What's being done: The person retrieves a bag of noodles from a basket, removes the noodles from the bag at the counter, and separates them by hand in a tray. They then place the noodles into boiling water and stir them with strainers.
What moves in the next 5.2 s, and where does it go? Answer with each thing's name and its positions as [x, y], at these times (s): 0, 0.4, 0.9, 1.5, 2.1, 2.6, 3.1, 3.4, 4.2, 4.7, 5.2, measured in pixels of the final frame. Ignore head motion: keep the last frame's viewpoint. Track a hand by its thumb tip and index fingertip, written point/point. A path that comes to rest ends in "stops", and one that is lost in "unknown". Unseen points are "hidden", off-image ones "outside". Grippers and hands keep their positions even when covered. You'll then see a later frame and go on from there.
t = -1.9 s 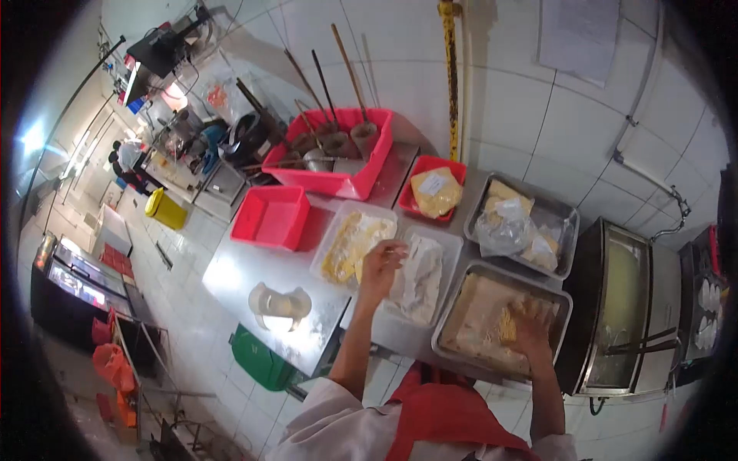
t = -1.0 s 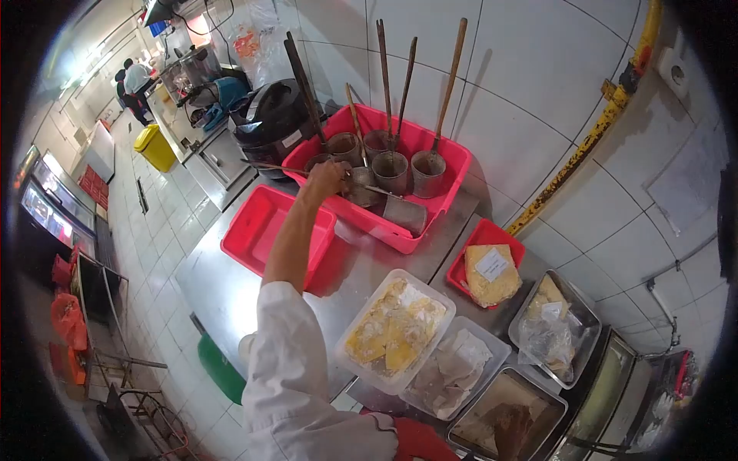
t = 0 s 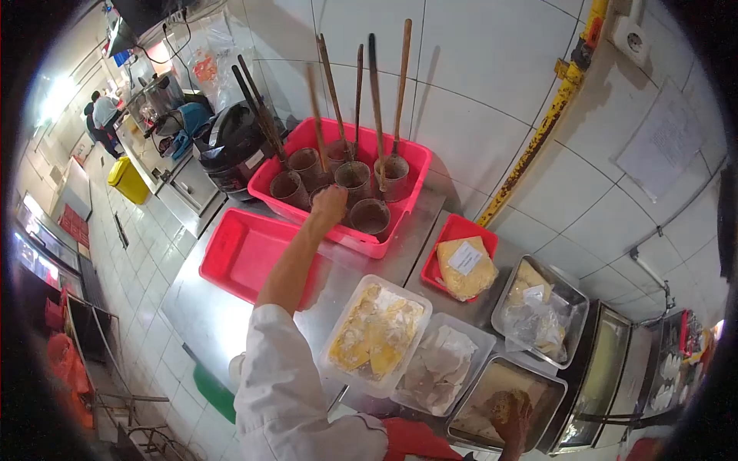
bundle of yellow noodles: [500, 408] [518, 411] [604, 384] [609, 431] [550, 450] outside [625, 411] [627, 365] hidden hidden hidden
noodle strainer with light wooden handle: [325, 187] [331, 196] [326, 189] [431, 310] [551, 450] [544, 453] [619, 401] [618, 361] [603, 342] stops
bunch of wooden-handled noodle strainers: [581, 419] [581, 419] [581, 419] [581, 419] [581, 419] [581, 419] [581, 419] [581, 419] [581, 419] [583, 416] [598, 419]
white-handled stirring utensil: hidden hidden hidden hidden [626, 441] [626, 441] [626, 441] [626, 441] [626, 441] [643, 420] [632, 454]
left hand: [339, 207]/[337, 197] [333, 202]/[333, 197] [319, 144]/[317, 134] [410, 191]/[422, 154] [614, 433]/[613, 424] [607, 440]/[604, 428] [659, 377]/[661, 372] [644, 340]/[648, 334] [644, 400]/[642, 377] [631, 405]/[625, 413] [641, 419]/[633, 429]
right hand: [498, 418]/[512, 400] [509, 419]/[521, 404] [592, 406]/[614, 363] [595, 451]/[622, 415] outside/[553, 448] [539, 436]/[548, 423] outside outside [624, 459]/[629, 457] [646, 418]/[644, 417] unknown

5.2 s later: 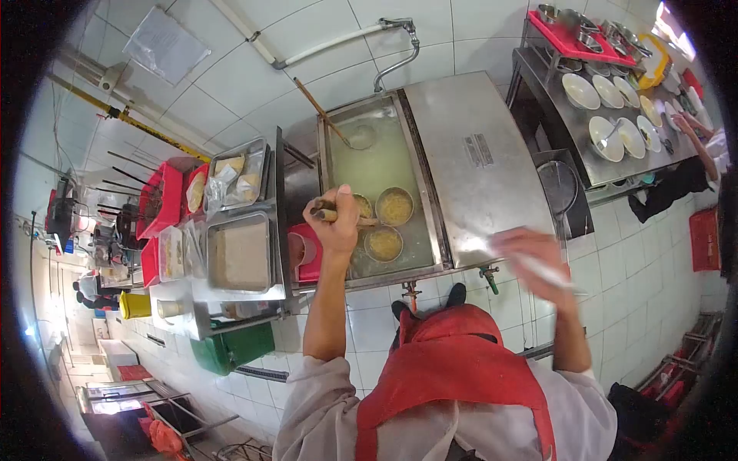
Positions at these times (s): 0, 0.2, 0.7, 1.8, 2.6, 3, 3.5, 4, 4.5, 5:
white-handled stirring utensil: [525, 262] [433, 251] [432, 219] [416, 215] [409, 228] [409, 207] [401, 257] [402, 255] [400, 239] [395, 259]
left hand: [346, 190]/[344, 213] [361, 200]/[357, 219] [343, 188]/[346, 203] [346, 184]/[348, 192] [352, 181]/[352, 185] [347, 178]/[350, 190] [347, 181]/[350, 193] stops
right hand: [512, 257]/[504, 249] [426, 251]/[419, 245] [409, 232]/[410, 229] [401, 226]/[402, 219] [406, 241]/[403, 230] [399, 224]/[401, 221] [391, 264]/[400, 262] [393, 262]/[394, 259] [387, 261]/[393, 262] [389, 269]/[394, 264]

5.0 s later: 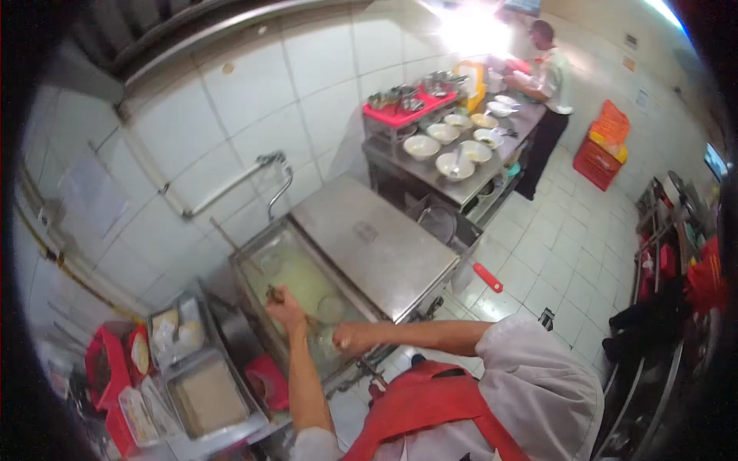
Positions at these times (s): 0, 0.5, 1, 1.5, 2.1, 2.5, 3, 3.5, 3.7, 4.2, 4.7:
white-handled stirring utensil: [343, 342] [348, 330] [342, 331] [333, 332] [331, 346] [323, 340] [321, 342] [324, 345] [327, 342] [344, 349] [404, 392]
left hand: [280, 287]/[285, 296] [282, 283]/[286, 299] [267, 281]/[276, 295] [271, 279]/[280, 292] [272, 279]/[280, 291] [274, 286]/[277, 289] [269, 286]/[274, 294] [272, 285]/[274, 293] [273, 287]/[273, 294] [283, 293]/[289, 308] [292, 307]/[296, 330]
right hand: [341, 347]/[343, 342] [341, 339]/[344, 338] [333, 338]/[336, 337] [329, 346]/[328, 345] [323, 349]/[327, 348] [322, 351]/[322, 345] [321, 352]/[323, 349] [325, 355]/[326, 350] [324, 358]/[324, 353] [334, 358]/[332, 354] [391, 392]/[382, 389]

